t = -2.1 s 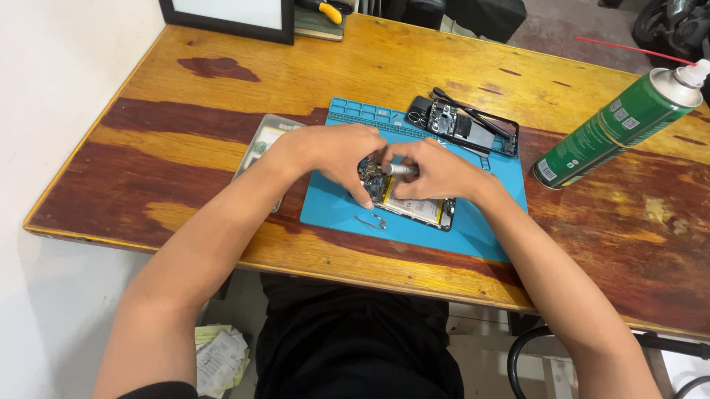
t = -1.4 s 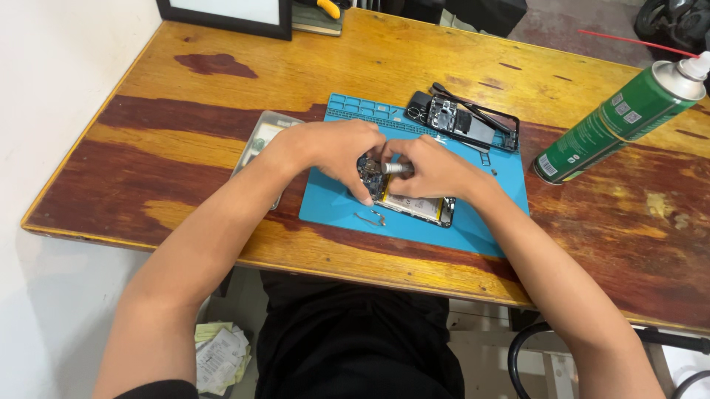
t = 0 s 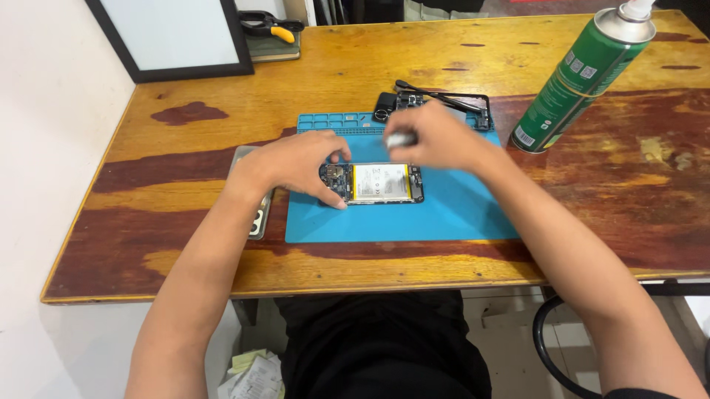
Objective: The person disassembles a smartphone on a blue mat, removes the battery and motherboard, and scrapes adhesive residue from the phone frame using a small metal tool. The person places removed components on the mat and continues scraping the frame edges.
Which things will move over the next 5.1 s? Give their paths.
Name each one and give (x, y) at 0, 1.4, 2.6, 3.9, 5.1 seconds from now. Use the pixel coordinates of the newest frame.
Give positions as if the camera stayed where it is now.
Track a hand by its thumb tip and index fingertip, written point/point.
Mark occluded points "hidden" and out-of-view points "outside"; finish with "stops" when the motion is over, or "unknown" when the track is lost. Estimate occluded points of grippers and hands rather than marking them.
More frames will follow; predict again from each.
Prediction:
white battery with yellow edges: (380, 182) (380, 182) (380, 182) (370, 184) (408, 125)
small silver metal screwdriver tool: (401, 139) (399, 152) (399, 163) (358, 178) (427, 94)
left hand: (338, 209)/(343, 160) (381, 208)/(381, 166) (353, 210)/(350, 164) (356, 201)/(357, 142) (355, 204)/(371, 144)
right hand: (393, 158)/(387, 146) (410, 168)/(417, 161) (404, 212)/(398, 158) (367, 163)/(360, 152) (425, 92)/(430, 80)

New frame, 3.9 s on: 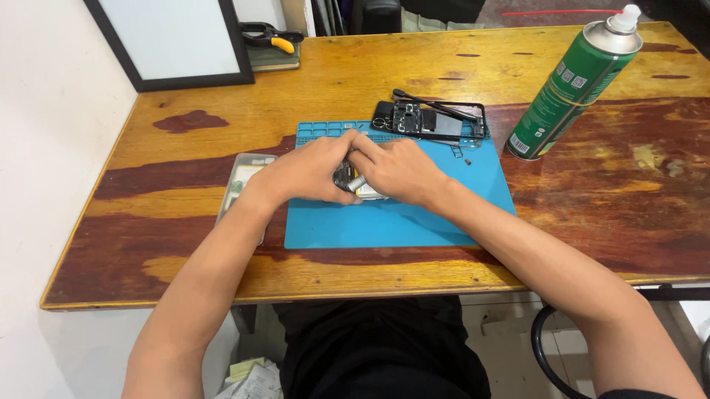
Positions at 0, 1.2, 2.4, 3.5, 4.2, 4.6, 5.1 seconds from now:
phone frame with circuit boards: (364, 186) (371, 179) (370, 174) (368, 176) (368, 177) (370, 172) (364, 172)
white battery with yellow edges: (368, 187) (405, 129) (418, 135) (412, 129) (412, 129) (412, 129) hidden
small silver metal screwdriver tool: (357, 182) (424, 100) (427, 105) (415, 140) (418, 136) (415, 129) (405, 118)
left hand: (355, 204)/(356, 148) (355, 207)/(369, 149) (352, 202)/(361, 151) (349, 202)/(356, 153) (350, 203)/(356, 155) (378, 170)/(368, 146) (377, 142)/(371, 149)
right hand: (366, 168)/(359, 157) (422, 98)/(426, 86) (428, 115)/(425, 103) (408, 159)/(406, 154) (405, 161)/(413, 157) (403, 148)/(400, 146) (387, 136)/(382, 134)

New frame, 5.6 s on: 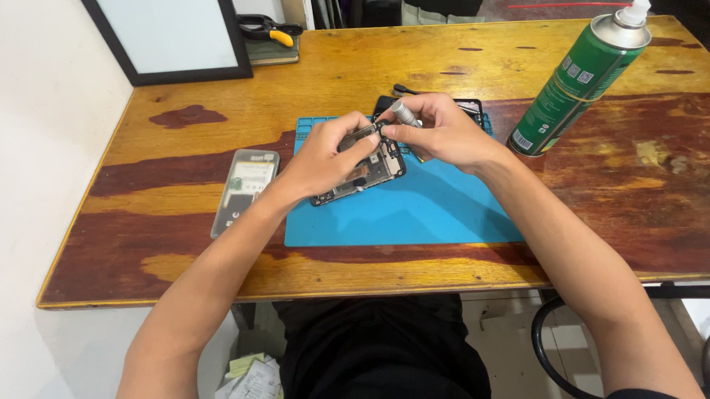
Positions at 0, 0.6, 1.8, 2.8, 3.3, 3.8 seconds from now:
phone frame with circuit boards: (362, 170) (347, 152) (359, 159) (363, 158) (359, 155) (339, 148)
small silver metal screwdriver tool: (405, 114) (403, 113) (395, 141) (391, 146) (390, 149) (382, 163)
left hand: (377, 139)/(369, 150) (358, 125)/(347, 121) (370, 126)/(358, 127) (373, 124)/(361, 127) (367, 122)/(356, 120) (336, 95)/(366, 120)
right hand: (385, 131)/(379, 128) (381, 123)/(381, 114) (377, 123)/(380, 110) (377, 119)/(383, 110) (376, 123)/(381, 113) (369, 155)/(363, 139)

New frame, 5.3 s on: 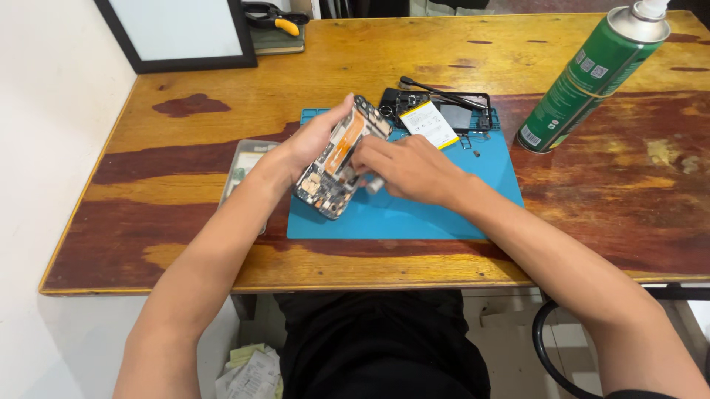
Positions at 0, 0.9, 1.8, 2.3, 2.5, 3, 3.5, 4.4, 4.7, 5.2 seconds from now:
phone frame with circuit boards: (343, 156) (344, 136) (380, 139) (356, 136) (356, 139) (360, 136) (349, 124) (360, 116) (368, 120) (372, 120)
small silver metal screwdriver tool: (374, 184) (387, 138) (392, 131) (377, 153) (382, 157) (380, 151) (374, 157) (396, 147) (402, 135) (408, 131)
left hand: (350, 97)/(373, 134) (307, 84)/(360, 83) (371, 140)/(367, 88) (345, 118)/(359, 79) (355, 113)/(362, 85) (350, 133)/(356, 92) (361, 156)/(350, 88) (367, 126)/(346, 70) (366, 119)/(335, 66) (377, 120)/(345, 71)
right hand: (381, 176)/(364, 166) (355, 142)/(360, 139) (385, 121)/(388, 111) (374, 145)/(362, 126) (373, 150)/(358, 128) (369, 141)/(363, 125) (366, 149)/(361, 126) (368, 146)/(373, 100) (371, 143)/(374, 90) (376, 139)/(374, 88)

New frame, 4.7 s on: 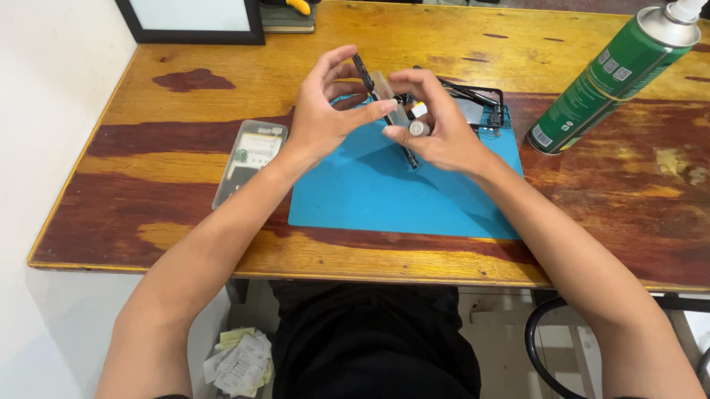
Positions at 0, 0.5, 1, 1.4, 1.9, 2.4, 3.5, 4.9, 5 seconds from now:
phone frame with circuit boards: (386, 110) (390, 110) (395, 114) (404, 113) (412, 106) (421, 103) (388, 168) (391, 171) (387, 167)
black phone screen with orange flex cable: hidden hidden hidden (376, 101) (390, 127) (370, 152) (325, 90) (349, 80) (353, 80)
small silver metal screwdriver tool: (419, 129) (426, 124) (425, 111) (431, 107) (438, 98) (441, 98) (394, 166) (426, 153) (423, 151)
left hand: (386, 109)/(355, 51) (396, 111)/(366, 57) (396, 117)/(371, 57) (403, 123)/(372, 64) (384, 126)/(370, 91) (324, 146)/(352, 137) (305, 66)/(310, 56) (319, 45)/(321, 37) (320, 44)/(323, 40)
right hand: (387, 134)/(394, 79) (392, 130)/(395, 77) (392, 140)/(384, 96) (397, 139)/(395, 89) (406, 124)/(406, 77) (420, 115)/(411, 81) (385, 195)/(376, 140) (434, 195)/(423, 148) (430, 190)/(417, 145)

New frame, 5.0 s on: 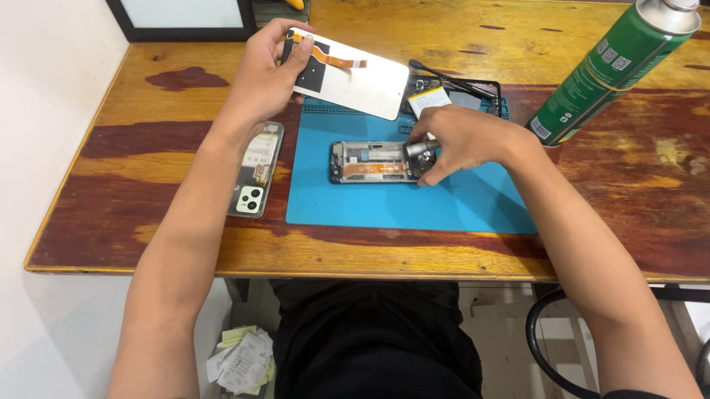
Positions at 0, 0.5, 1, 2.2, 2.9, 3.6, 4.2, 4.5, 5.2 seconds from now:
phone frame with circuit boards: (384, 163) (377, 153) (382, 151) (416, 164) (395, 185) (401, 172) (397, 179) (398, 176) (389, 180)
black phone screen with orange flex cable: (347, 74) (334, 58) (352, 94) (348, 103) stops
small silver metal screwdriver tool: (420, 146) (416, 143) (424, 134) (389, 128) (364, 162) (457, 88) (446, 111) stops
left hand: (313, 38)/(316, 33) (319, 52)/(315, 51) (330, 122)/(335, 110) (337, 147)/(345, 117) (334, 139)/(340, 106) (366, 208)/(367, 150) (370, 178)/(358, 135) (375, 195)/(358, 151) (360, 172)/(355, 147)
right hand: (428, 186)/(415, 140) (423, 176)/(414, 133) (426, 172)/(408, 123) (384, 170)/(392, 127) (357, 188)/(342, 145) (440, 93)/(438, 100) (418, 116)/(420, 108) (415, 119)/(417, 106) (421, 105)/(419, 97)

